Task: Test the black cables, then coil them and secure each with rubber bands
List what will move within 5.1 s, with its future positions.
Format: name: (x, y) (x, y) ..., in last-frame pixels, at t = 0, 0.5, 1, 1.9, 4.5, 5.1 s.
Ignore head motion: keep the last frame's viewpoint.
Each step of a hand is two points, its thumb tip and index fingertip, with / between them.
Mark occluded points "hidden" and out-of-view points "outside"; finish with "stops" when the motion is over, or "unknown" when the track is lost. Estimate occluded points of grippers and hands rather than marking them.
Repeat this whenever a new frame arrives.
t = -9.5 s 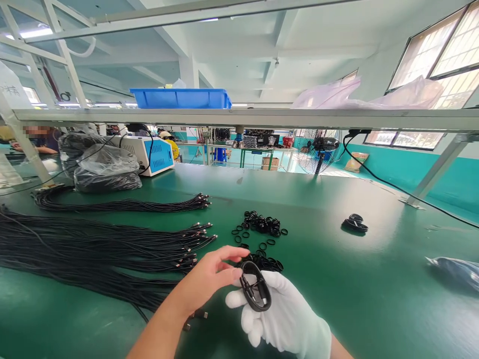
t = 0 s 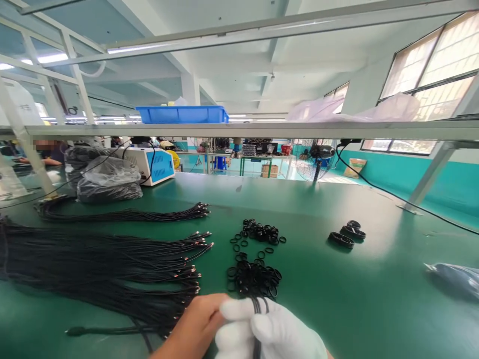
black cable: (257, 317) (246, 327) (248, 328) (230, 348) (250, 345) (247, 322)
right hand: (260, 328)/(235, 312) (240, 326)/(223, 317) (252, 317)/(229, 301) outside outside/(240, 285) (234, 345)/(224, 336)

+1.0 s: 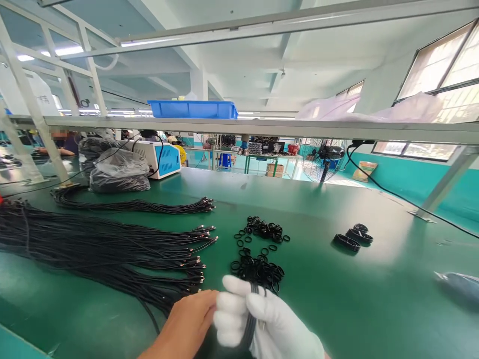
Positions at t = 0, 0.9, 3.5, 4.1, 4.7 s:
black cable: (252, 315) (234, 332) (254, 330) (252, 309) (249, 313)
left hand: (221, 301)/(224, 322) (234, 324)/(223, 312) (241, 309)/(260, 316) (244, 293)/(245, 287) (233, 301)/(247, 300)
right hand: (258, 304)/(235, 289) (231, 341)/(214, 340) (262, 345)/(246, 275) (240, 328)/(230, 320) (235, 345)/(230, 338)

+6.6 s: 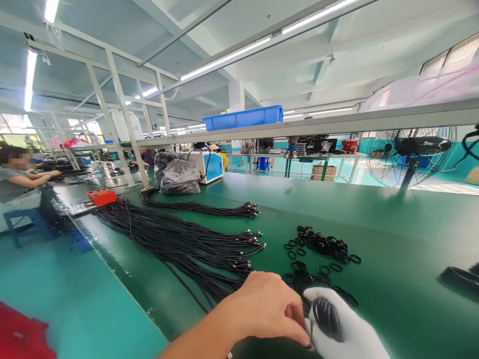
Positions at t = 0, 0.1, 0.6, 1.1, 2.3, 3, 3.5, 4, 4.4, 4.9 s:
black cable: (326, 317) (331, 312) (316, 318) (327, 301) (308, 298) (314, 314) (313, 297) (316, 296) (314, 303) (317, 300)
left hand: (311, 345)/(300, 330) (312, 345)/(304, 319) (320, 354)/(319, 316) (303, 314)/(307, 336) (312, 286)/(313, 277) (319, 288)/(304, 289) (302, 271)/(296, 285) (312, 300)/(305, 304) (288, 292)/(305, 289) (290, 282)/(300, 282)

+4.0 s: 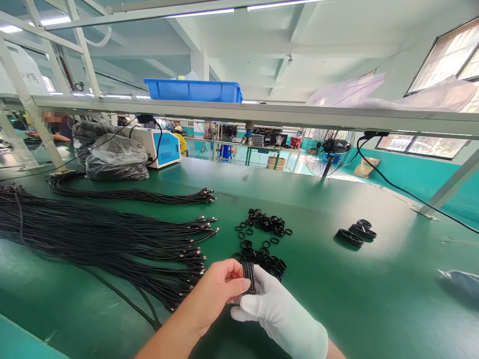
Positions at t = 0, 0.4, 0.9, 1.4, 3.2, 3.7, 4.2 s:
black cable: (249, 280) (247, 287) (249, 285) (252, 289) (341, 231) (354, 228) (366, 236)
left hand: (250, 280)/(244, 286) (230, 277)/(246, 271) (233, 268)/(241, 266) (235, 272)/(242, 265) unknown
right hand: (242, 305)/(239, 281) (239, 318)/(232, 282) (248, 303)/(235, 279) (259, 287)/(231, 287) (336, 237)/(341, 231) (356, 233)/(355, 229) (248, 351)/(227, 347)

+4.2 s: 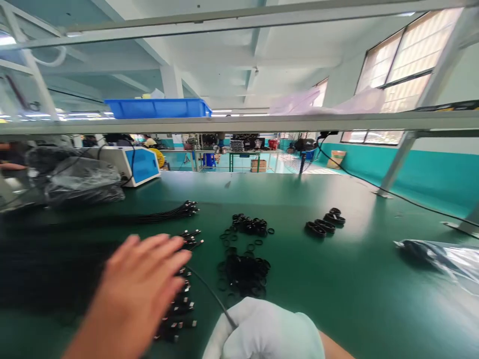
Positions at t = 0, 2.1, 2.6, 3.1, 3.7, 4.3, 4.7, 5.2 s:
black cable: (222, 305) (257, 282) (236, 318) (241, 293) (245, 300) (222, 344) (234, 315) (231, 312)
left hand: (177, 281)/(188, 258) (199, 327)/(206, 339) (225, 300)/(225, 309) (215, 332)/(217, 347) (207, 305)/(212, 319) (217, 346)/(208, 334) (205, 314)/(211, 331) (218, 332)/(215, 336)
right hand: outside (265, 253)/(261, 261) outside/(200, 353) (236, 285)/(222, 278) (248, 298)/(224, 283) outside (235, 306)/(214, 293) (213, 308)/(206, 299)

